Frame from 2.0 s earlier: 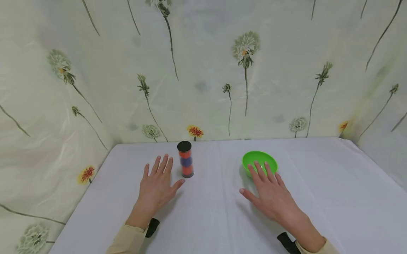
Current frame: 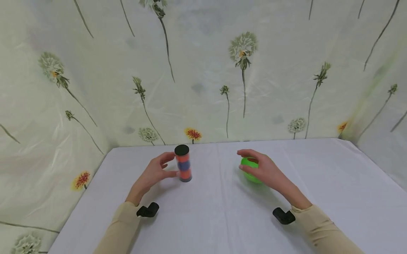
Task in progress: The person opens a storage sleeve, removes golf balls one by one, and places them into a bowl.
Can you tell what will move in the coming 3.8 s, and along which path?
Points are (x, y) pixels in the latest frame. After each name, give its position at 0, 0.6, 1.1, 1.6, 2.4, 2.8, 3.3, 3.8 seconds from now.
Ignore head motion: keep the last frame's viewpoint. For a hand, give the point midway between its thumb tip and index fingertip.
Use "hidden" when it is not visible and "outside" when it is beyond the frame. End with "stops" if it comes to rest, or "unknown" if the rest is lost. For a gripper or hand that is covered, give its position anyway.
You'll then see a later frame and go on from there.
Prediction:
clear plastic golf ball tube: (184, 166) (184, 166) (184, 166) (184, 166) (187, 168) (188, 168) (191, 169) (194, 170)
black tube cap: (182, 150) (182, 150) (182, 150) (182, 150) (191, 152) (197, 153) (203, 156) (210, 160)
orange golf ball: (182, 158) (182, 158) (183, 158) (183, 159) (189, 160) (192, 160) (198, 162) (203, 164)
blue golf ball: (184, 166) (184, 166) (184, 166) (184, 166) (187, 167) (188, 168) (191, 169) (194, 170)
left hand: (187, 162) (192, 163) (193, 163) (194, 163) (197, 163) (199, 164) (203, 166) (207, 167)
right hand: (245, 159) (242, 157) (239, 157) (238, 156) (237, 157) (236, 157) (233, 157) (228, 158)

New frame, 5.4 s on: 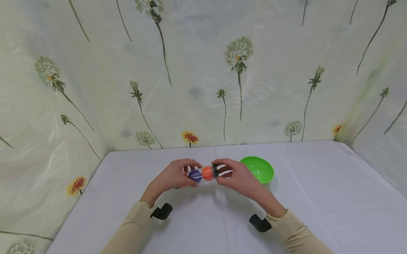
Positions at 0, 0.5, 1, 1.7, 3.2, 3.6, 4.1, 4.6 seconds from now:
orange golf ball: (207, 173) (207, 174) (208, 174) (207, 174) (206, 174) (204, 173) (202, 171) (198, 169)
left hand: (209, 175) (208, 176) (209, 176) (207, 176) (206, 175) (205, 175) (204, 174) (201, 173)

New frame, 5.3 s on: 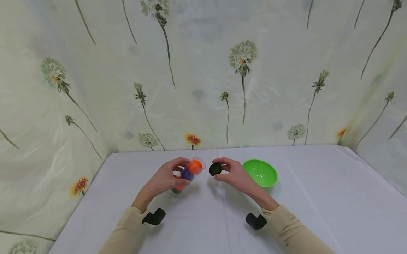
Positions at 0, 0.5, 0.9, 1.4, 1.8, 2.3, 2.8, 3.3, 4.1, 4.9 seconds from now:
black tube cap: (216, 169) (213, 169) (211, 168) (208, 166) (206, 166) (205, 167) (204, 170) stops
orange golf ball: (195, 167) (193, 167) (190, 166) (189, 165) (188, 165) (187, 166) (187, 166) (187, 167) stops

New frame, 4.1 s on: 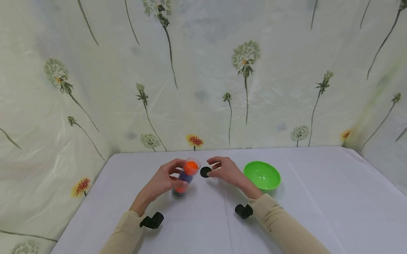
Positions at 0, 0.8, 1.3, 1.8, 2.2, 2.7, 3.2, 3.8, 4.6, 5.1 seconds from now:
orange golf ball: (191, 168) (192, 169) (194, 170) (196, 170) (199, 173) (200, 173) (200, 174) (199, 175) (209, 174) (211, 174)
blue golf ball: (186, 177) (186, 176) (186, 177) (187, 177) (188, 178) (188, 177) (189, 176) (192, 175) (196, 174) hidden

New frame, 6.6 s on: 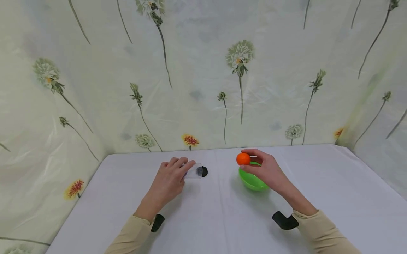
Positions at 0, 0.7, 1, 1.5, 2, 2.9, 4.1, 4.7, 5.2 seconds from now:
orange golf ball: (243, 159) (259, 162) (259, 165) (256, 171) (254, 173) stops
right hand: (247, 158) (262, 160) (263, 164) (261, 170) (259, 172) (260, 168) (236, 164) (224, 167) (215, 170)

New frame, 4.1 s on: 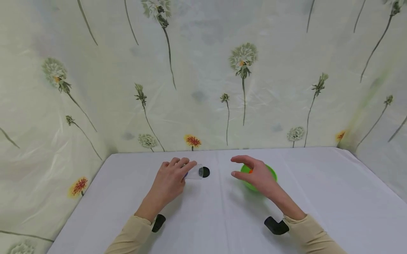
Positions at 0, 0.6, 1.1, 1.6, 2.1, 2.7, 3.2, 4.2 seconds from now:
blue golf ball: hidden hidden hidden hidden hidden (194, 174) (206, 176) (215, 175)
orange golf ball: hidden hidden hidden hidden (171, 166) (184, 172) (194, 177) hidden
right hand: (239, 165) (227, 168) (218, 170) (212, 172) (212, 173) (211, 174) (212, 174) (220, 173)

